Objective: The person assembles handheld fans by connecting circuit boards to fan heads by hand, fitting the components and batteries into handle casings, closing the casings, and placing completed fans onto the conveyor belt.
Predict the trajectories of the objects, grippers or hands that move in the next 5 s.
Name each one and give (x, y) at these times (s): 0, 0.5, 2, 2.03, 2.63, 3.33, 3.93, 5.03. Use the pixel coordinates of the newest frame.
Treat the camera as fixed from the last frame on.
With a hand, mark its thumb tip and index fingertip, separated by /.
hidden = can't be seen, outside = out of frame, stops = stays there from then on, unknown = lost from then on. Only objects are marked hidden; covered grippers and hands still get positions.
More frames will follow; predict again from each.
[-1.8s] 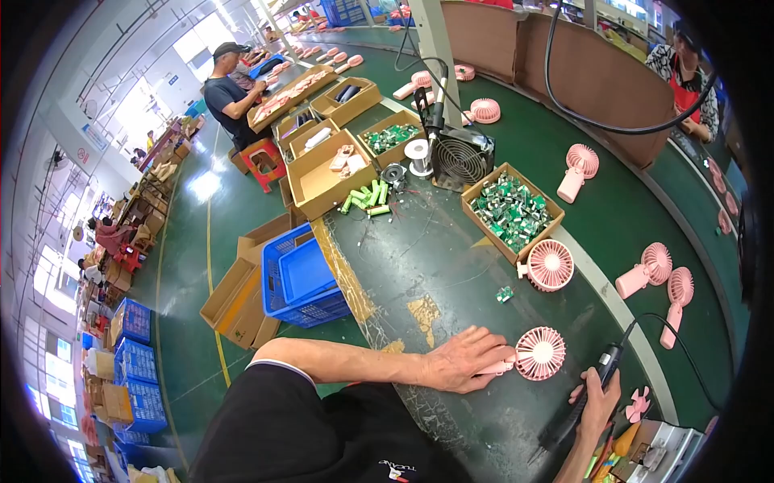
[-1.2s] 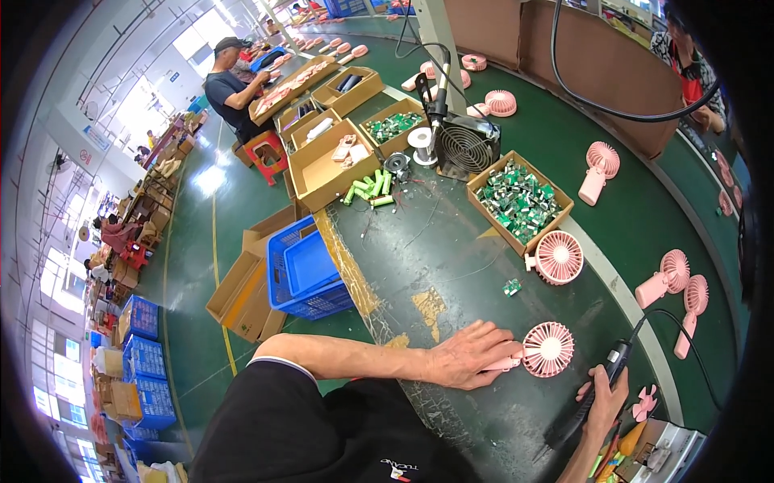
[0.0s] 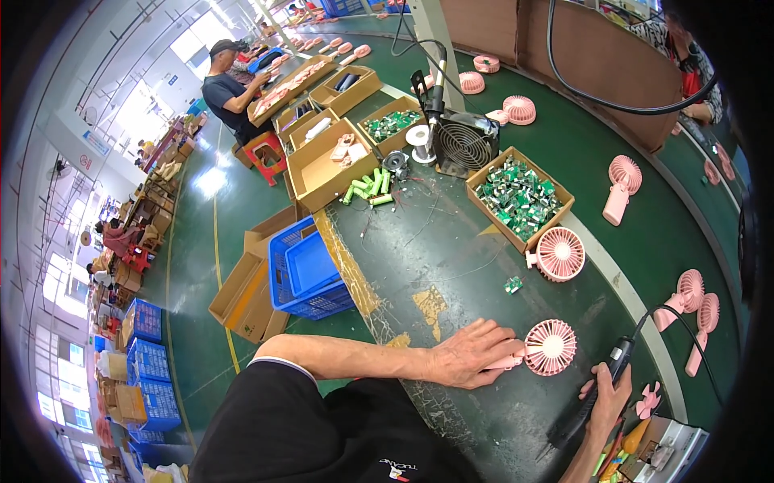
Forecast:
right hand: (604, 364)/(608, 363) (603, 365)/(608, 363) (603, 366)/(608, 363) (603, 366)/(609, 363) (605, 359)/(609, 356) (617, 354)/(618, 348) (609, 374)/(613, 356) (608, 351)/(609, 343)

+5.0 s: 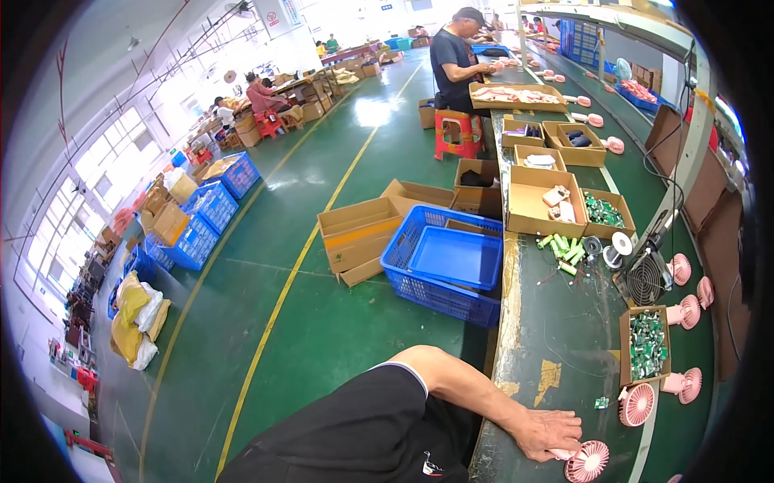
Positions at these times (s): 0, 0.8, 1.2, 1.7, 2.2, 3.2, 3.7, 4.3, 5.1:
pink handheld fan: (587, 461) (587, 461) (587, 461) (589, 453) (623, 468) outside (624, 482) outside outside
pink fan head with circuit board: (705, 292) (705, 292) (705, 292) (705, 292) (705, 292) (705, 292) (705, 292) (705, 292) (707, 395)
pink handle front cover: hidden hidden hidden hidden (591, 468) outside outside outside outside
left hand: (549, 457)/(574, 449) (549, 456)/(570, 450) (548, 454)/(570, 448) (545, 443)/(570, 438) (577, 474)/(599, 460) outside outside (577, 482)/(578, 470) (707, 384)/(715, 382)

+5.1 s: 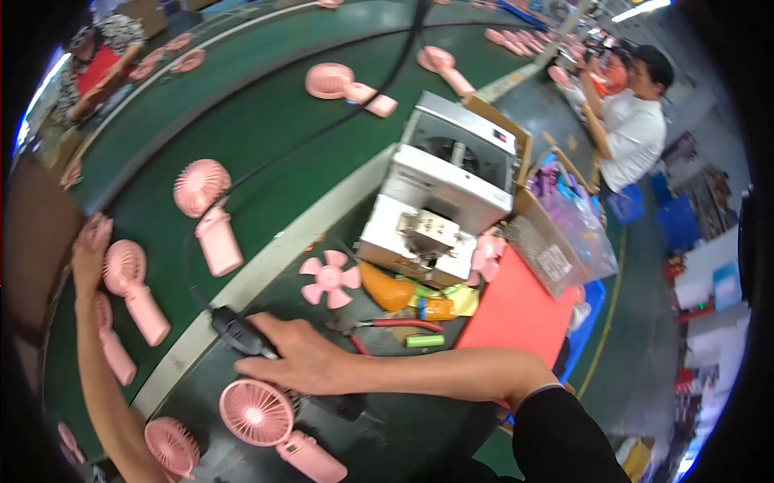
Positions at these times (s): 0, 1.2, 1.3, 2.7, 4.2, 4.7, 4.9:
pink handheld fan: (258, 413) (258, 413) (258, 413) (258, 413) (269, 384) (263, 384) (245, 399)
black electric screwdriver: (288, 365) (299, 340) (299, 341) (289, 343) (413, 419) (387, 384) (372, 383)
pink fan head with circuit board: (100, 227) outside outside outside stops
left hand: (95, 239)/(89, 221) outside outside outside (338, 434)/(316, 395) (311, 425)/(314, 392) (311, 432)/(307, 400)
right hand: (239, 372)/(242, 335) (254, 329)/(262, 324) (253, 330)/(261, 326) (251, 341)/(249, 325) outside/(282, 369) outside/(273, 334) outside/(264, 353)

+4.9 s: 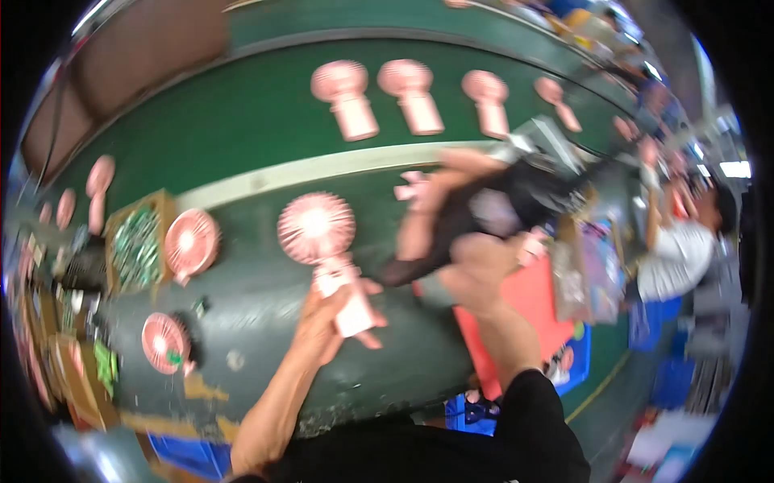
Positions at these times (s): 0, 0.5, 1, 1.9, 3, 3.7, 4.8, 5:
pink handheld fan: (317, 229) (269, 285) (294, 287) (355, 333) (342, 340) (346, 340) (342, 309) (346, 309)
black electric screwdriver: (478, 217) (331, 256) (491, 261) (507, 287) stops
pink handle front cover: hidden hidden hidden (300, 344) (306, 338) (260, 361) (245, 357) (252, 332)
pink handle casing with green battery: (346, 299) (307, 343) (306, 346) hidden hidden (307, 335) stops
left hand: (348, 288)/(356, 267) (328, 363)/(311, 314) (318, 367)/(319, 339) (264, 348)/(261, 318) (301, 352)/(290, 332) (259, 354)/(273, 342) (247, 354)/(256, 344) (249, 332)/(256, 328)
right hand: (471, 240)/(447, 151) (302, 306)/(329, 196) (475, 289)/(486, 248) (363, 346)/(329, 307) (367, 353)/(331, 314) (373, 357)/(337, 313) (379, 325)/(329, 290) (377, 328)/(333, 287)

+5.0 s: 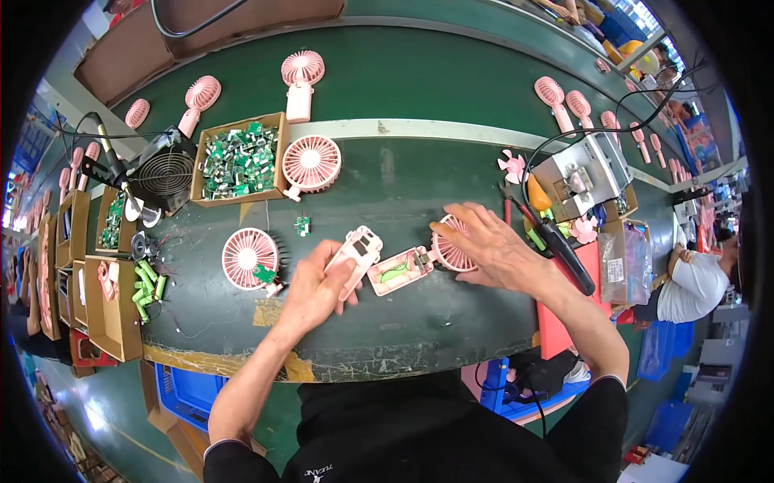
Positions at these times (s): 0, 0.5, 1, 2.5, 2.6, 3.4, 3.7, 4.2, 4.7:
pink handheld fan: (455, 244) (455, 243) (455, 240) (450, 245) (449, 247) (442, 259) (442, 273) (451, 284) (461, 293)
pink handle front cover: (352, 262) (360, 244) stops
pink handle casing with green battery: (400, 272) (397, 271) (404, 272) (449, 327) (457, 331) hidden hidden hidden (499, 295)
left hand: (350, 260)/(352, 261) (353, 244)/(347, 229) (403, 291)/(399, 250) (437, 312)/(457, 278) (439, 312)/(460, 280) (437, 303)/(438, 291) (435, 310)/(436, 304) (439, 308)/(434, 306) (455, 320)/(461, 306)
right hand: (464, 274)/(440, 227) (461, 277)/(445, 224) (460, 269)/(445, 221) (444, 304)/(444, 292) (446, 304)/(446, 291) (438, 315)/(457, 278) (450, 320)/(446, 298) (458, 319)/(460, 313) (475, 322)/(478, 316)

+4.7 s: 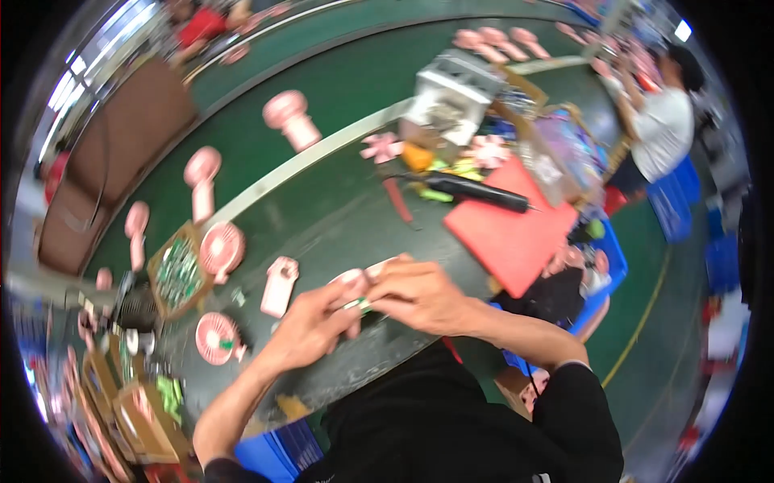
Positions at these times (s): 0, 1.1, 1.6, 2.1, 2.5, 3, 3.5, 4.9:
pink handheld fan: (348, 290) hidden (321, 367) (328, 378) (333, 386) (324, 386) (327, 384) (332, 365)
pink handle casing with green battery: (382, 273) (324, 304) (326, 300) (346, 302) (351, 319) (348, 315) (360, 305) (412, 202)
left hand: (357, 313)/(365, 298) (337, 346)/(341, 345) (335, 356)/(341, 352) (331, 363)/(337, 358) (326, 374)/(327, 392) (329, 377)/(328, 393) (303, 373)/(310, 381) (341, 345)/(329, 304)
right hand: (374, 306)/(371, 301) (353, 338)/(350, 335) (346, 349)/(362, 343) (346, 359)/(360, 355) (340, 376)/(352, 367) (338, 378)/(352, 368) (345, 367)/(362, 358) (339, 348)/(348, 334)

